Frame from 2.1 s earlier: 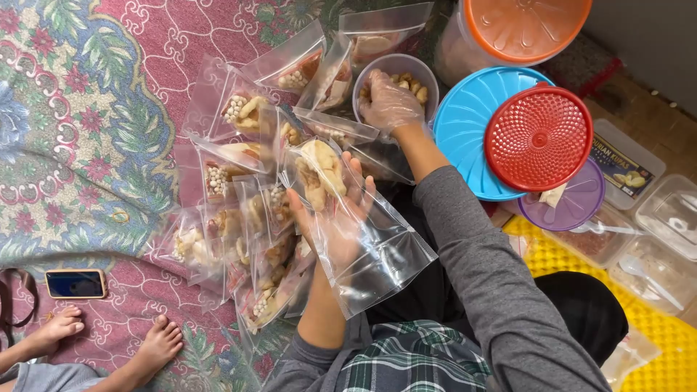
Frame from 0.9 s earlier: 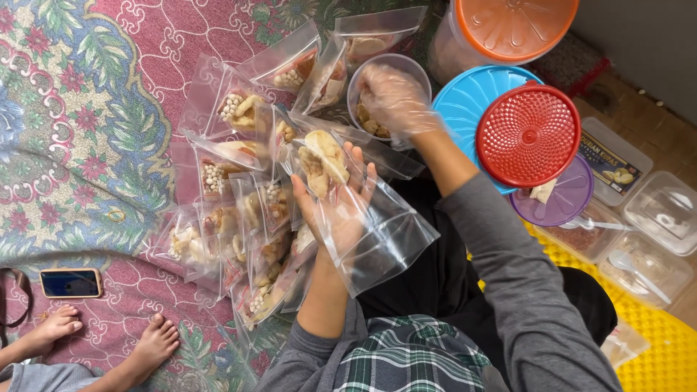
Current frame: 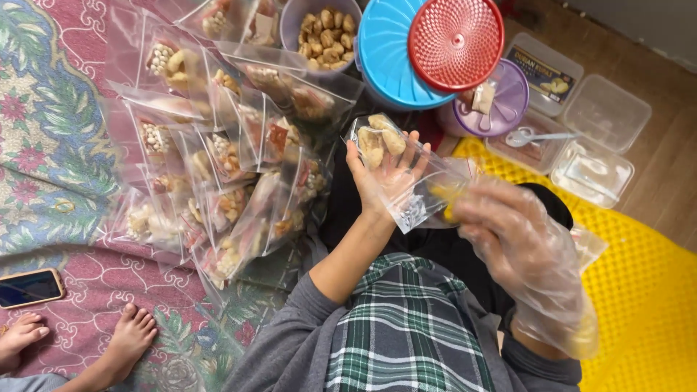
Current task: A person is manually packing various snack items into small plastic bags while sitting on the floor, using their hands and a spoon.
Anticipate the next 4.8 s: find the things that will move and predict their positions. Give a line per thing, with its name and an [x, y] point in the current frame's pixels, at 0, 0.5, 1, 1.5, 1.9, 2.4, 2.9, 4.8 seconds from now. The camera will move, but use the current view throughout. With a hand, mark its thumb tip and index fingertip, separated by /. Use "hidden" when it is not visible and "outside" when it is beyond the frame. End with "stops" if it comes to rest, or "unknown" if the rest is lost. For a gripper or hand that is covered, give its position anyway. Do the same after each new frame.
clear zip bag of snacks: [408, 174] [419, 183] [401, 181] [380, 172] [369, 163] stops
red round lid: [456, 40] [456, 40] [456, 40] [449, 36] outside [313, 14] [313, 26] [313, 26]
handful of small tan snack pieces: [449, 203] [458, 217] [402, 156] [368, 156] [357, 146] [353, 144] stops
left hand: [349, 139]/[390, 135] [359, 145]/[404, 138] [347, 138]/[403, 117] [325, 136]/[370, 121] [316, 127]/[362, 113] [309, 126]/[361, 113] [311, 126]/[356, 110] [316, 120]/[361, 113]
right hand: [466, 227]/[467, 206] [480, 236]/[476, 206] [524, 145]/[524, 135] [413, 69]/outside outside outside outside unknown

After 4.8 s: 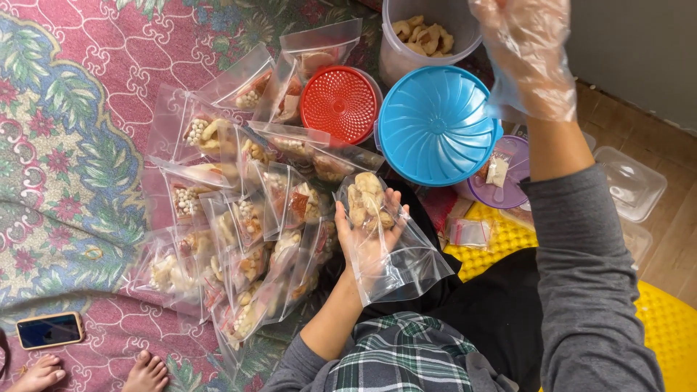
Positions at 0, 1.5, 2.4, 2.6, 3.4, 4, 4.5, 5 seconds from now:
clear zip bag of snacks: [387, 240] [391, 229] [380, 235] [387, 231] [428, 273] [431, 279] [428, 277] [435, 276]
large round pale cracker: hidden hidden [521, 136] [510, 320] [446, 322] [440, 312] [434, 282] [443, 293]
left hand: [339, 200]/[380, 192] [342, 189]/[384, 180] [324, 200]/[374, 178] [324, 202]/[373, 177] [385, 235]/[417, 217] [386, 243]/[420, 224] [383, 243]/[417, 218] [387, 246]/[424, 217]

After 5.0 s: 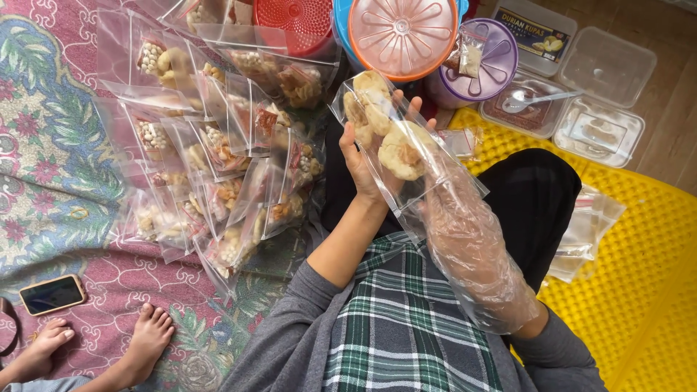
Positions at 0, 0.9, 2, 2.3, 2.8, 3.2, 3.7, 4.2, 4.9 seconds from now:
clear zip bag of snacks: [403, 150] [414, 165] [412, 160] [413, 162] [348, 137] [334, 126] [346, 98] [349, 96] [362, 110]
orange round lid: [402, 27] [402, 27] [402, 27] [402, 27] [402, 27] [418, 36] outside outside outside
large round pale cracker: [406, 150] [413, 162] [408, 142] [411, 146] [335, 113] [320, 100] [330, 75] [334, 71] [349, 82]
left hand: [347, 121]/[385, 89] [390, 139]/[382, 122] [355, 135]/[413, 114] [363, 135]/[416, 116] [288, 111]/[333, 84] [270, 100]/[319, 72] [281, 69]/[333, 46] [288, 66]/[337, 45] [304, 74]/[355, 51]
right hand: [431, 188]/[425, 159] [430, 220]/[420, 193] [416, 216]/[405, 189] [404, 175]/[420, 149] [462, 145]/[462, 129] [460, 31]/[482, 23] outside outside [512, 7]/outside

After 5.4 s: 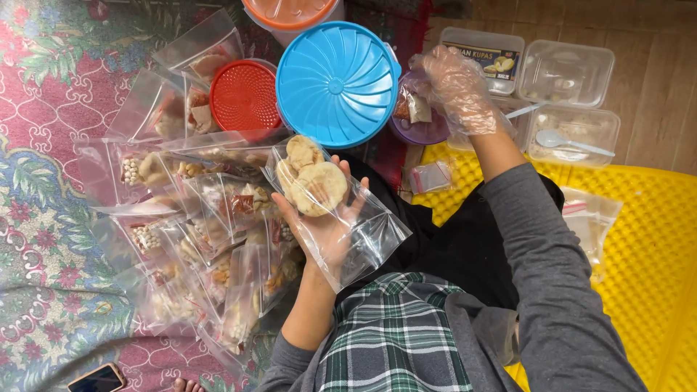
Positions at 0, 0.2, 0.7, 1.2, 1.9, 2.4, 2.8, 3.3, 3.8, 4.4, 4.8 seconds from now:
clear zip bag of snacks: [334, 212] [342, 212] [375, 223] [403, 210] [414, 220] [422, 221] [422, 220] [416, 222] [416, 224] [412, 224] [427, 230]
large round pale cracker: [320, 188] [328, 188] [363, 202] [390, 192] [398, 199] [408, 201] [411, 202] [408, 204] [405, 207] [398, 207] [411, 208]
small seasoning sachets: [414, 106] [415, 109] [459, 108] [493, 230] [449, 267] [438, 252] [418, 240] [420, 234] [417, 237] [421, 231] [428, 234]
left hand: [274, 194]/[322, 158] [282, 193]/[330, 159] [321, 199]/[367, 177] [354, 190]/[392, 178] [360, 197]/[401, 185] [370, 194]/[413, 182] [376, 194]/[417, 182] [366, 200]/[414, 180] [369, 202]/[407, 178] [359, 203]/[403, 183] [367, 203]/[422, 189]
right hand: [410, 85]/[416, 70] [412, 84]/[426, 84] [476, 102]/[468, 109] [538, 262]/[511, 248] [483, 304]/[450, 289] [451, 287]/[430, 267] [439, 280]/[427, 256] [451, 278]/[444, 255] [448, 288]/[420, 265] [486, 297]/[437, 288] [470, 292]/[493, 250]

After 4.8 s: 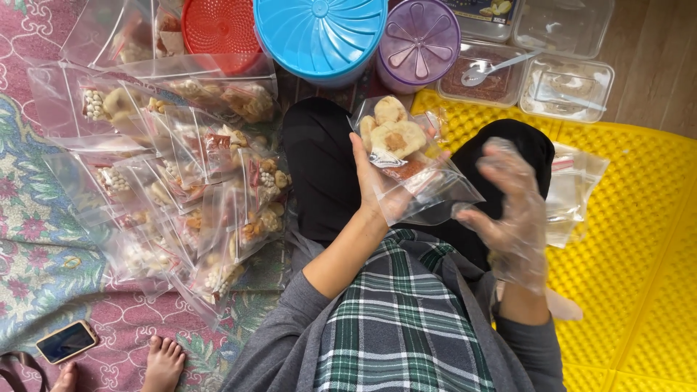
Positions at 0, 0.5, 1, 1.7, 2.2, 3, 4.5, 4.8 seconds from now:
clear zip bag of snacks: [414, 163] [466, 158] [431, 154] [434, 167] [426, 179] [434, 180] [428, 190] [419, 190]
small seasoning sachets: [414, 173] [471, 165] [440, 162] [433, 167] [426, 181] [430, 175] hidden hidden
left hand: [351, 132]/[410, 121] [414, 204]/[361, 130] [425, 209]/[422, 145] [420, 207]/[421, 144] [412, 216]/[420, 154] [421, 212]/[430, 159] [433, 202]/[433, 161] [432, 204]/[435, 164]
right hand: [455, 215]/[481, 167] [517, 127]/[516, 134] [530, 139]/[544, 92] [472, 169]/[469, 151] [444, 212]/[444, 207] [454, 169]/[423, 151] [479, 196]/[460, 144] [448, 186]/[459, 174]

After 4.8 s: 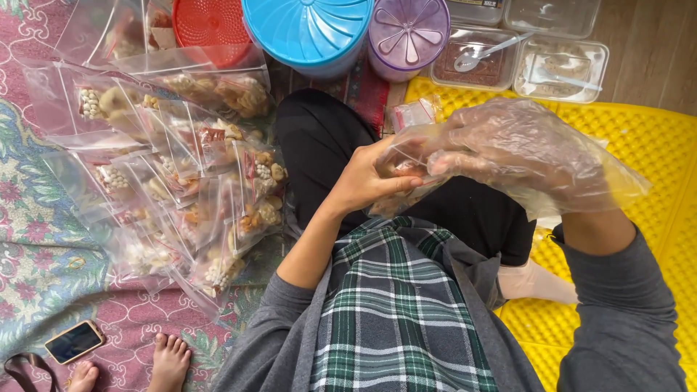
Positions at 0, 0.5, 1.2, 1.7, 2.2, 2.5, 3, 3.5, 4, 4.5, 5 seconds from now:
clear zip bag of snacks: [408, 169] [404, 167] [421, 158] [421, 152] [422, 162] [419, 162] [420, 159] [419, 160] [418, 159] [415, 155] [422, 159]
left hand: [422, 182]/[424, 143] [408, 152]/[412, 148] [405, 138]/[407, 126] [404, 139]/[406, 131] [424, 163]/[420, 151] [421, 162]/[417, 152] [422, 161]/[418, 153] [419, 159]/[415, 150] [421, 161]/[416, 153] [417, 157]/[411, 149] [422, 161]/[418, 152]
right hand: [436, 162]/[448, 152] [439, 153]/[442, 148] [443, 148]/[445, 151] [438, 148]/[446, 150] [428, 157]/[439, 157] [425, 157]/[434, 157] [416, 160]/[427, 157] [420, 156]/[429, 156] [437, 156]/[447, 157] [449, 150]/[456, 157] [421, 157]/[434, 159]

